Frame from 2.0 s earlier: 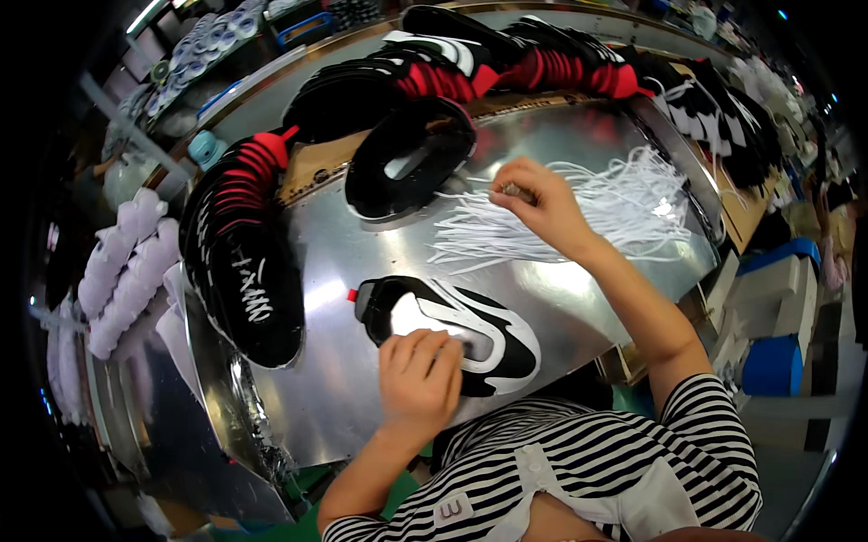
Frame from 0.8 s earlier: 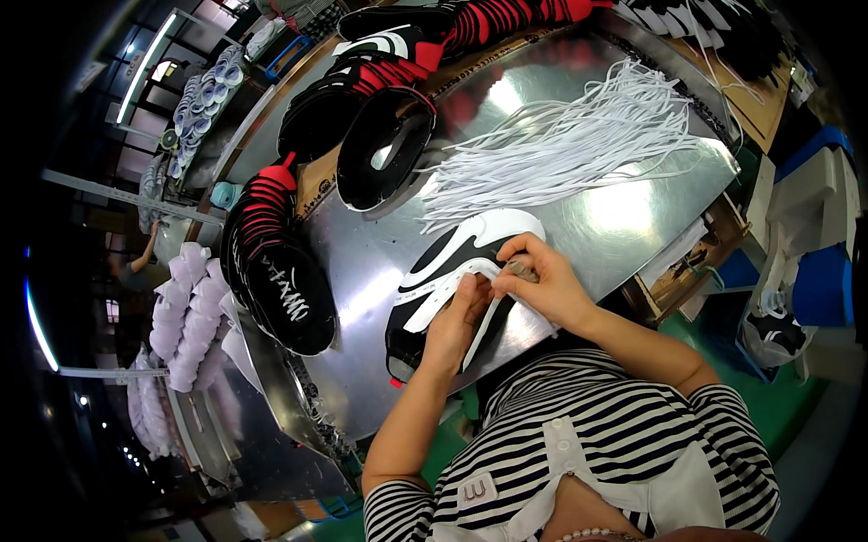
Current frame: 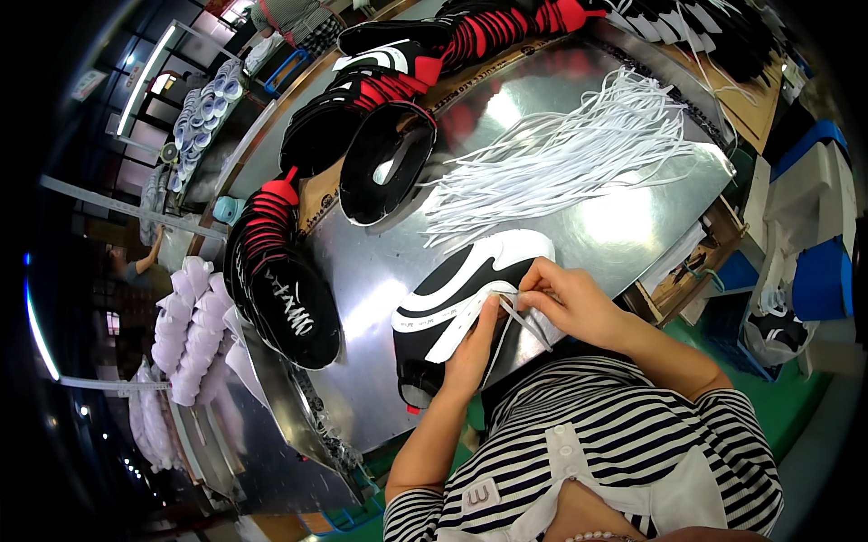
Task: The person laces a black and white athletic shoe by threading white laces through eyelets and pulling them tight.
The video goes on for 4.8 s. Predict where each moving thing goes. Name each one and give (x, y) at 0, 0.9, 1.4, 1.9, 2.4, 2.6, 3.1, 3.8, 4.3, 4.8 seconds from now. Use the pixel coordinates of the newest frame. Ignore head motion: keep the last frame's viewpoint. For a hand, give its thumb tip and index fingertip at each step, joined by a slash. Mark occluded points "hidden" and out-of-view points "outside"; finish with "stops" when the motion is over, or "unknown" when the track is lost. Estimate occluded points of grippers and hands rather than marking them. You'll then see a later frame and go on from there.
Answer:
black and white shoe upper: (468, 309) (491, 329) (457, 303) (446, 286) (449, 281) (409, 258) (476, 290) (476, 289) (478, 282) (477, 301)
white shoelace: (526, 318) (534, 330) (511, 308) (504, 296) (498, 288) (495, 292) (530, 301) (516, 278) (511, 275) (503, 270)
small lacing hook tool: (518, 297) (526, 253) (529, 231) (537, 209) (521, 294) (586, 355) (541, 268) (535, 253) (525, 283) hidden
left hand: (491, 301)/(500, 295) (513, 314)/(521, 305) (484, 302)/(498, 294) (473, 327)/(466, 311) (473, 314)/(466, 302) (417, 293)/(406, 282) (486, 313)/(480, 302) (501, 272)/(491, 273) (493, 267)/(485, 269) (497, 302)/(494, 285)
right hand: (523, 298)/(528, 290) (517, 299)/(519, 289) (520, 261)/(518, 225) (515, 236)/(521, 218) (505, 316)/(514, 317) (580, 368)/(586, 362) (522, 284)/(521, 281) (522, 259)/(525, 244) (527, 289)/(534, 283) (523, 307)/(523, 284)

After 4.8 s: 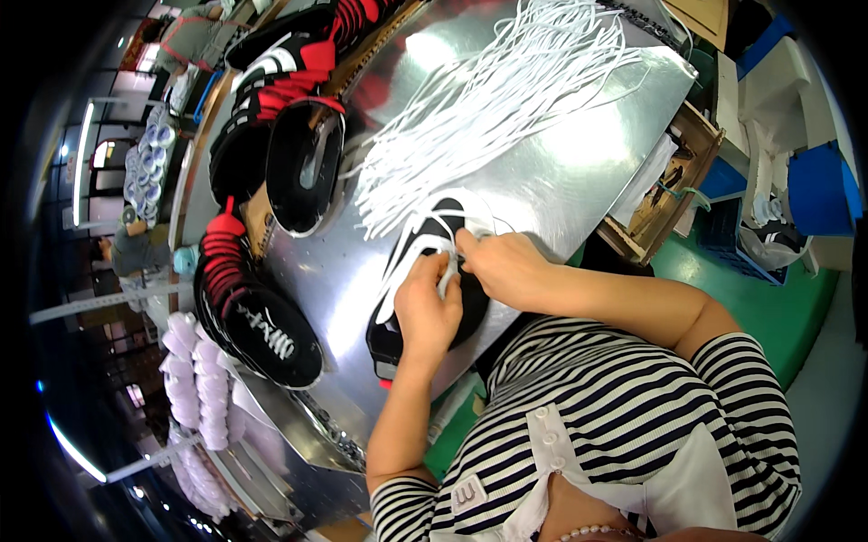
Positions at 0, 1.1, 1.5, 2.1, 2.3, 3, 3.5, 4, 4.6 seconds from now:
black and white shoe upper: (431, 282) (440, 310) (412, 328) (428, 331) (437, 303) hidden outside outside outside
black and white shoe upper: (305, 165) (305, 165) (305, 165) (305, 165) (305, 165) (305, 165) (305, 165) (305, 165) (290, 204)
white shoelace: (450, 241) (442, 362) (381, 352) (421, 388) (430, 373) outside outside outside outside
small lacing hook tool: hidden hidden hidden (526, 257) (537, 247) hidden hidden hidden (463, 128)
left hand: (453, 277)/(445, 260) (467, 344)/(466, 342) (431, 346)/(438, 360) (459, 341)/(456, 337) (474, 326)/(466, 320) (466, 294)/(471, 274) (472, 272)/(470, 262) (422, 267)/(413, 252) (266, 272)/(265, 272)
right hand: (484, 274)/(477, 250) (504, 321)/(491, 310) (528, 331)/(515, 313) (503, 307)/(504, 269) (513, 295)/(519, 257) unknown

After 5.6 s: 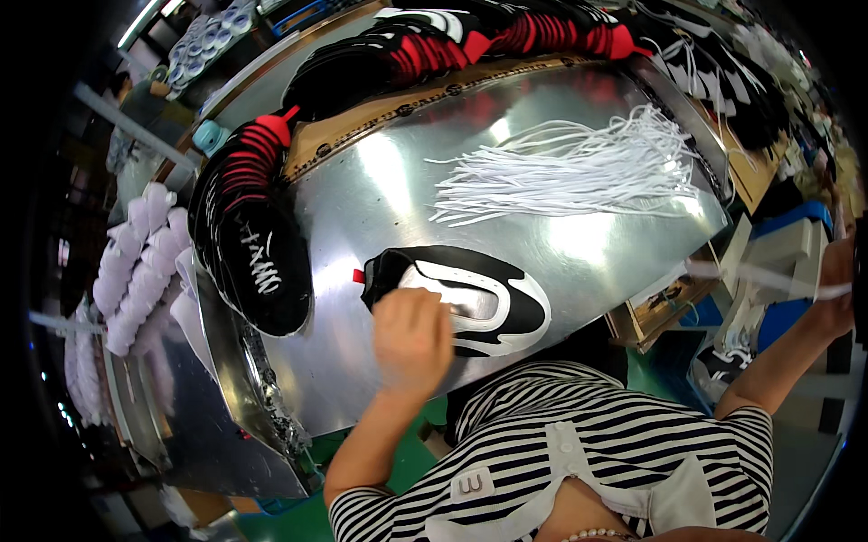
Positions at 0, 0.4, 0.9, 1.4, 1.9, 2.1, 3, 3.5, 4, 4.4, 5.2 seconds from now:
black and white shoe upper: (458, 301) (460, 315) (462, 276) (469, 287) (473, 288) (474, 318) (448, 284) (433, 202) (498, 273) (494, 275) (504, 279)
white shoelace: hidden (514, 307) (531, 305) (521, 296) (534, 312) (534, 308) (512, 311) (506, 288) (551, 284) (547, 261) (513, 259)
small lacing hook tool: (538, 238) (525, 266) (536, 271) (524, 291) (524, 288) (531, 266) (559, 214) (585, 365) (567, 245) (552, 209) (527, 280)
left hand: (453, 311)/(453, 296) (464, 327)/(459, 320) (475, 265)/(493, 265) (489, 280)/(498, 280) (494, 285)/(507, 278) (515, 308)/(514, 293) (475, 318)/(461, 292) (439, 257)/(430, 240) (497, 297)/(491, 281) (514, 279)/(497, 282) (512, 293)/(510, 281)

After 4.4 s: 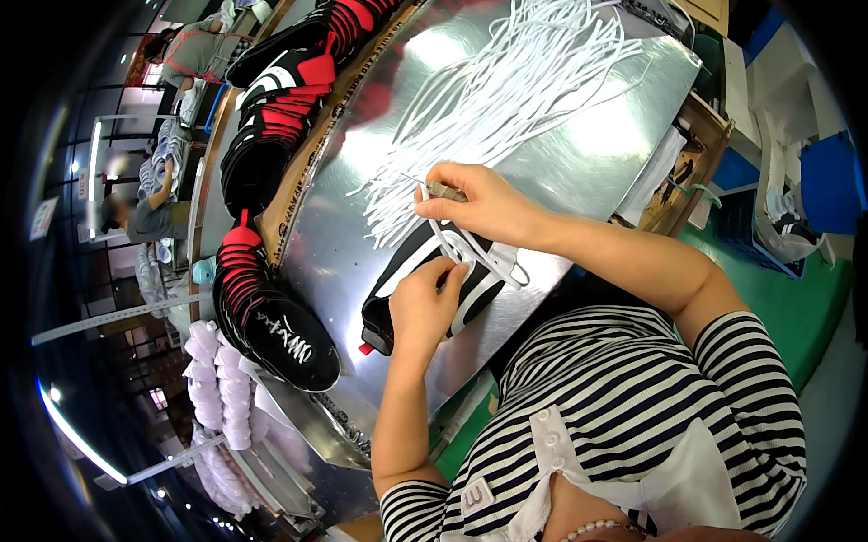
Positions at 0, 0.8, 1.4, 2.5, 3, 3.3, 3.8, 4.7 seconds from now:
black and white shoe upper: (437, 279) (445, 279) (436, 272) (444, 296) (444, 302) (439, 286) (441, 262) (446, 278)
white shoelace: (468, 248) (455, 249) (502, 316) (501, 312) (496, 309) (431, 300) (421, 309) (477, 293)
small lacing hook tool: (445, 192) (480, 261) (521, 176) (518, 229) (516, 235) (524, 216) (520, 200) (476, 244)
left hand: (463, 268)/(454, 275) (469, 281)/(463, 271) (459, 309)/(464, 288) (468, 298)/(478, 297) (452, 290)/(456, 289) (318, 344)/(317, 345) (415, 353)/(414, 351) (440, 258)/(457, 262)
right hand: (419, 208)/(434, 210) (489, 272)/(494, 260) (507, 202)/(510, 178) (491, 261)/(505, 229) (492, 267)/(505, 237) (497, 244)/(511, 223) (509, 213)/(521, 203) (461, 264)/(464, 233)

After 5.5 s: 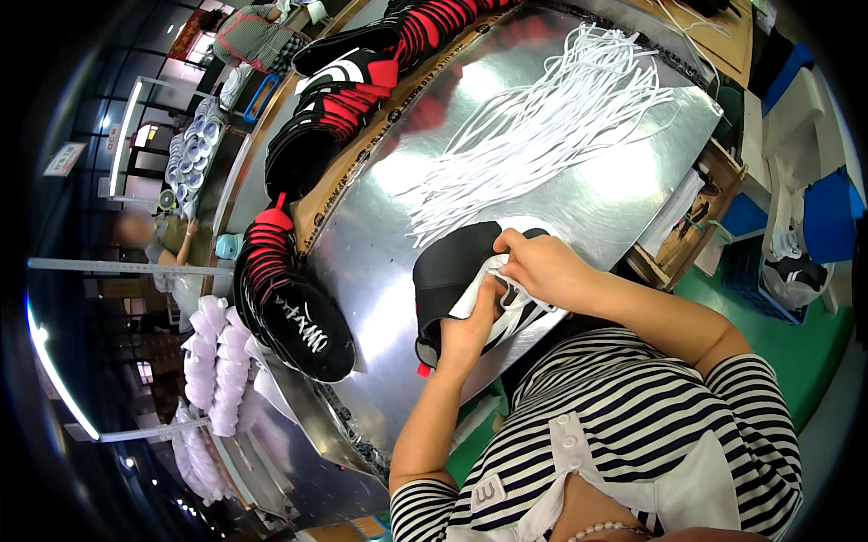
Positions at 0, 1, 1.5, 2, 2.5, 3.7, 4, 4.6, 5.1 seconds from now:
black and white shoe upper: (481, 287) (489, 294) (488, 297) (493, 290) (503, 289) (541, 248) (549, 245) (503, 278) (499, 282)
white shoelace: (513, 298) (467, 286) (513, 291) (513, 288) (522, 281) hidden hidden (520, 281) (526, 287)
small lacing hook tool: (503, 257) (501, 234) (499, 222) (529, 302) (536, 299) hidden hidden hidden (515, 248)
left hand: (492, 278)/(499, 288) (349, 345)/(349, 315) (508, 325)/(500, 320) (503, 314)/(485, 310) (513, 314)/(498, 311) (522, 314)/(511, 295) (532, 320)/(519, 298) (495, 278)/(482, 258) (506, 281)/(487, 270)
right hand: (505, 267)/(505, 250) (499, 235)/(502, 222) (504, 234)/(499, 217) (532, 311)/(533, 295) (537, 309)/(542, 294) (490, 292)/(492, 277) (490, 269)/(488, 252) (508, 258)/(504, 254) (502, 264)/(501, 251)

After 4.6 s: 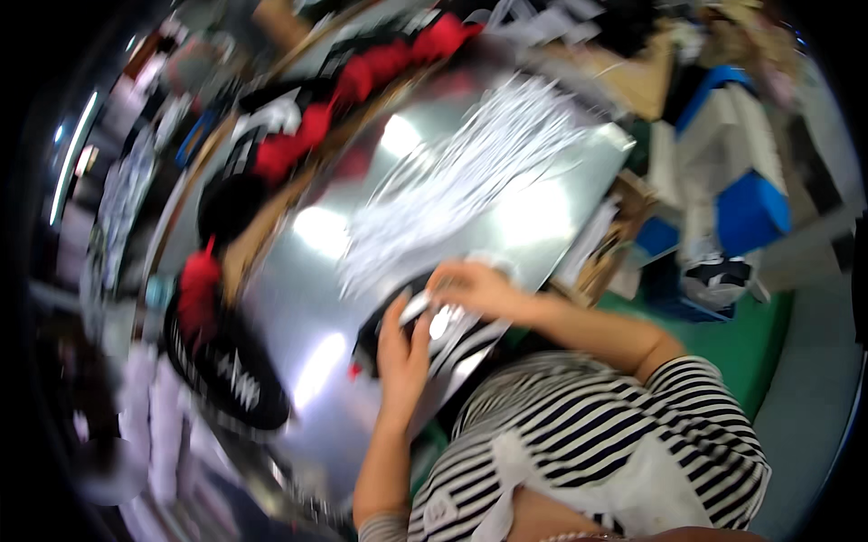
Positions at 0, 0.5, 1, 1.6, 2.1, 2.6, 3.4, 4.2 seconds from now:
black and white shoe upper: (431, 320) (429, 322) (430, 321) (451, 317) (415, 314) (414, 318) (414, 318) (398, 294)
white shoelace: (448, 321) (455, 324) (457, 329) (478, 325) (436, 313) (437, 318) stops
small lacing hook tool: hidden (443, 287) (448, 309) (478, 305) (446, 268) (460, 288) hidden (486, 368)
left hand: (423, 320)/(408, 302) (435, 321)/(416, 312) (436, 329)/(419, 318) (452, 330)/(439, 308) (404, 315)/(388, 299) (394, 339)/(369, 318) (435, 329)/(417, 319) (419, 325)/(408, 312)
right hand: (435, 300)/(430, 297) (431, 303)/(429, 292) (455, 317)/(457, 303) (482, 316)/(474, 300) (452, 280)/(448, 268) (458, 305)/(457, 288) (508, 381)/(506, 376) (478, 388)/(472, 384)

